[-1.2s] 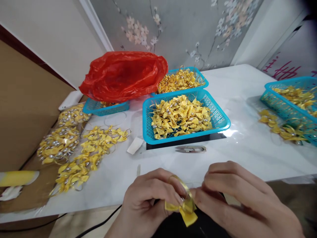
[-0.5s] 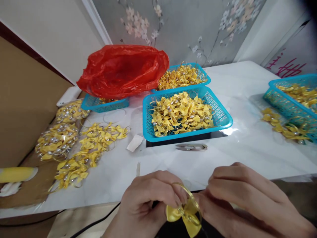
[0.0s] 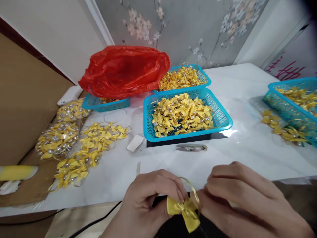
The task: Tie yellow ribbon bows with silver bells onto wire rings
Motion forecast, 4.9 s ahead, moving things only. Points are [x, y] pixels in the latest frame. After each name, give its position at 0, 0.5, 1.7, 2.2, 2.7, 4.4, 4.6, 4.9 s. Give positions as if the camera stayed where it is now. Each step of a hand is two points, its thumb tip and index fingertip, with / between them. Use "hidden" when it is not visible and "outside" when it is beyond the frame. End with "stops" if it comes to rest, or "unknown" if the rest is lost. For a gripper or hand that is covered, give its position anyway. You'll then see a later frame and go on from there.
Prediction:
yellow ribbon bow with silver bells and wire ring: [184, 209] [185, 190] [188, 193] [183, 191] [184, 191] [157, 164] [166, 174] [165, 173]
left hand: [184, 208]/[188, 209] [180, 181]/[182, 189] [178, 191]/[189, 195] [188, 201]/[184, 186] [189, 203]/[187, 191] [158, 166]/[158, 162] [170, 175]/[169, 171] [166, 175]/[165, 170]
right hand: [205, 190]/[198, 204] [194, 182]/[189, 190] [194, 188]/[184, 194] [194, 187]/[184, 194] [196, 188]/[185, 191] unknown

